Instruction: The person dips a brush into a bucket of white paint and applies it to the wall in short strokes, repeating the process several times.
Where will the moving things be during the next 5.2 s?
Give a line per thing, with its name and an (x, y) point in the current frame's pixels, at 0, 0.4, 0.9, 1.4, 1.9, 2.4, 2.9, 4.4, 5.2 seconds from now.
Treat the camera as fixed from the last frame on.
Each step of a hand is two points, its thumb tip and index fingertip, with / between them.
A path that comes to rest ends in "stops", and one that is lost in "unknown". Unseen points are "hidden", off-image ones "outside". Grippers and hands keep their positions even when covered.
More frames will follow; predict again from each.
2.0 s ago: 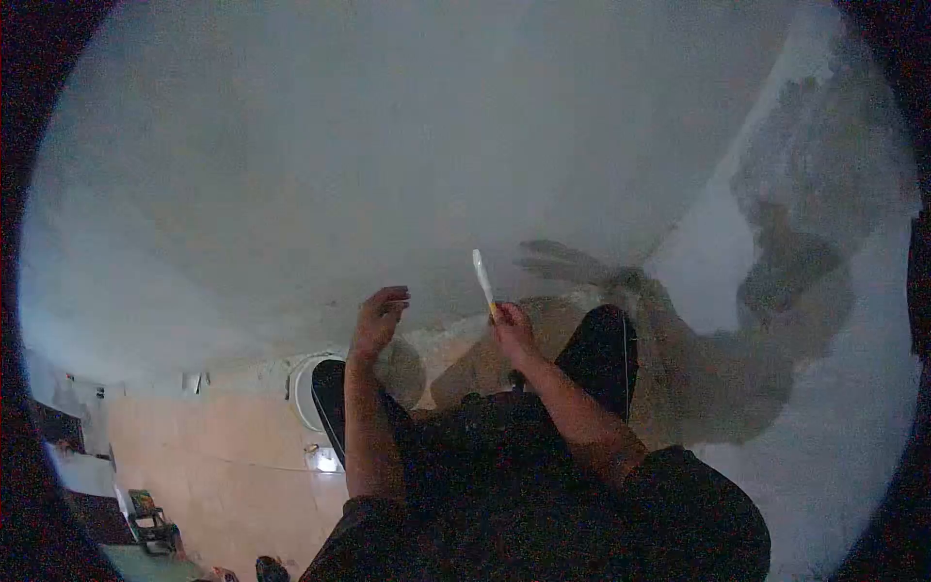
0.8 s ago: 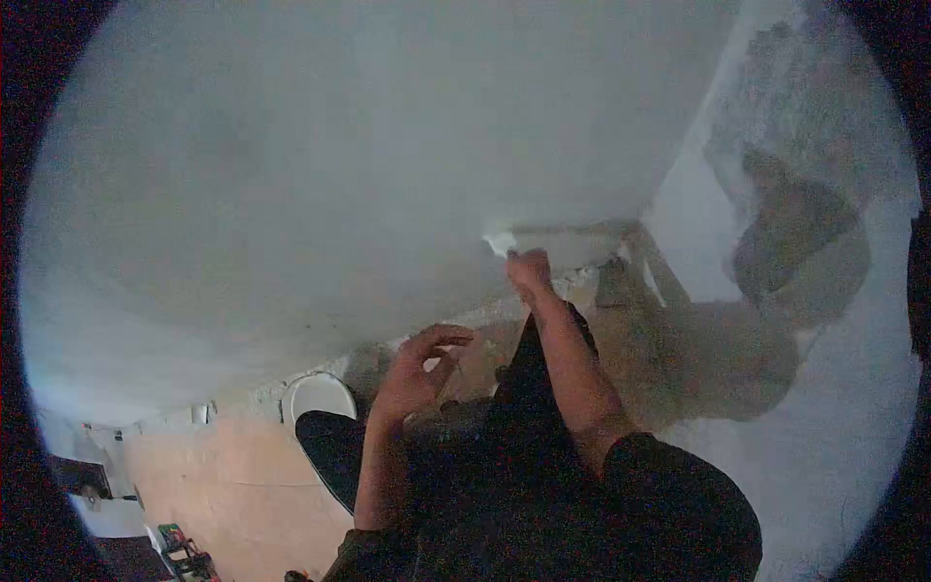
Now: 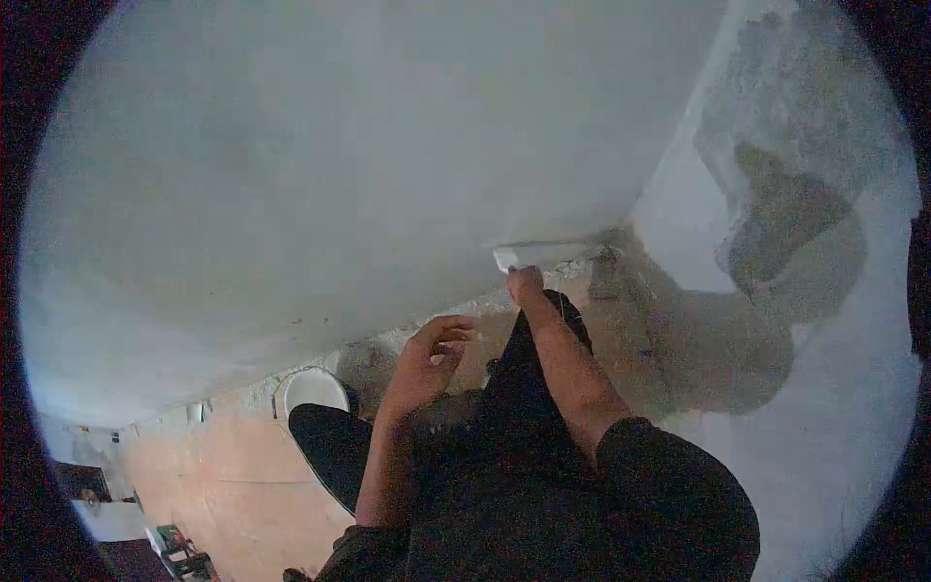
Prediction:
paintbrush with yellow handle: (511, 266) (516, 176) (520, 271) (535, 174) (526, 232) (539, 240) (576, 156) (548, 214) (556, 187)
left hand: (461, 347)/(468, 324) (471, 347)/(476, 328) (474, 358)/(485, 334) (489, 357)/(502, 336) (510, 347)/(523, 327) (509, 358)/(533, 331) (525, 349)/(539, 334) (532, 339)/(549, 305) (536, 353)/(550, 321)
right hand: (501, 275)/(518, 276) (522, 188)/(524, 216) (508, 272)/(521, 274) (542, 182)/(537, 211) (527, 232)/(523, 254) (534, 248)/(540, 251) (579, 166)/(571, 186) (553, 217)/(545, 235) (572, 195)/(570, 217)

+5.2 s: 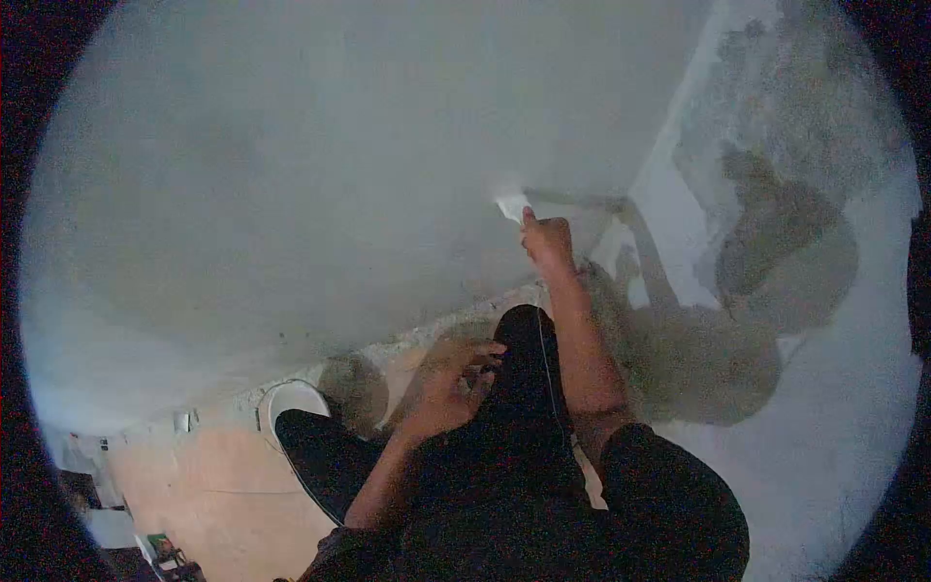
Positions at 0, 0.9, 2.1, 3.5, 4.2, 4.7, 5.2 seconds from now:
paintbrush with yellow handle: (521, 214) (484, 251) (453, 226) (462, 215) (482, 256) (493, 205) (506, 259)
left hand: (490, 378)/(502, 349) (480, 374)/(490, 347) (467, 366)/(475, 344) (477, 376)/(488, 351) (478, 371)/(489, 346) (490, 370)/(502, 343) (495, 366)/(508, 339)
right hand: (536, 222)/(535, 242) (481, 257)/(493, 269) (460, 224)/(462, 255) (467, 228)/(465, 249) (478, 255)/(485, 274) (495, 214)/(499, 234) (507, 274)/(506, 270)

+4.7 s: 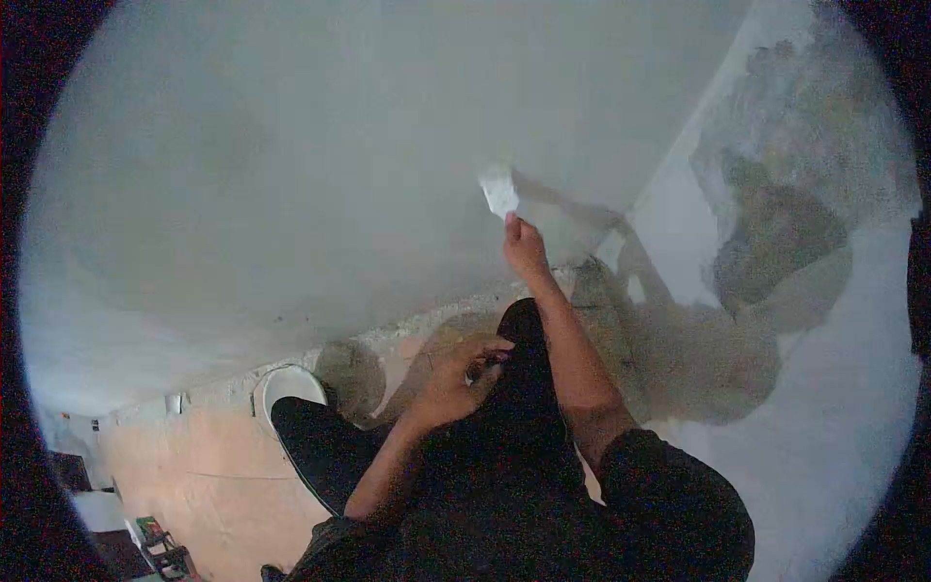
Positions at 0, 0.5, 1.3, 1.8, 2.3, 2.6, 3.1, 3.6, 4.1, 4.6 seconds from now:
paintbrush with yellow handle: (505, 205) (511, 256) (536, 207) (518, 243) (542, 217) (578, 178) (527, 242) (526, 232) (502, 221) (478, 257)
left hand: (495, 371)/(509, 346) (502, 369)/(517, 343) (501, 381)/(515, 358) (506, 381)/(522, 358) (506, 382)/(522, 358) (516, 386)/(532, 363) (515, 385)/(534, 361) (516, 384)/(536, 361) (517, 382)/(533, 360) (502, 377)/(520, 354)
right hand: (506, 215)/(508, 234) (510, 271)/(510, 268) (545, 209)/(528, 235) (510, 259)/(517, 247) (539, 216)/(543, 234) (581, 189)/(568, 222) (520, 248)/(521, 255) (516, 255)/(535, 254) (497, 240)/(505, 241) (468, 259)/(476, 267)

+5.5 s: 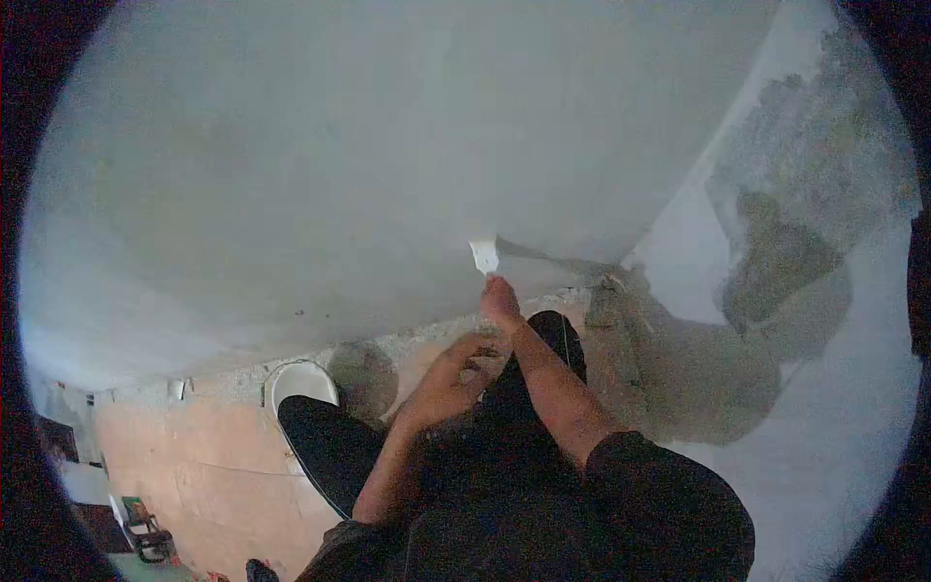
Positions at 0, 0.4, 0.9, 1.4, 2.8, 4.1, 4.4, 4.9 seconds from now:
paintbrush with yellow handle: (489, 266) (454, 318) (372, 363) (353, 383) hidden (337, 386) (347, 394) (347, 390)
left hand: (489, 372)/(500, 343) (336, 355)/(342, 333) (283, 368)/(286, 362) (269, 400)/(272, 394) (251, 398)/(249, 391) (261, 394)/(260, 387) stops
right hand: (481, 278)/(486, 278) (456, 321)/(467, 336) (383, 367)/(389, 369) (368, 384)/(368, 379) (335, 397)/(339, 393) (349, 398)/(353, 393) (362, 400)/(367, 397) (362, 399)/(369, 396)

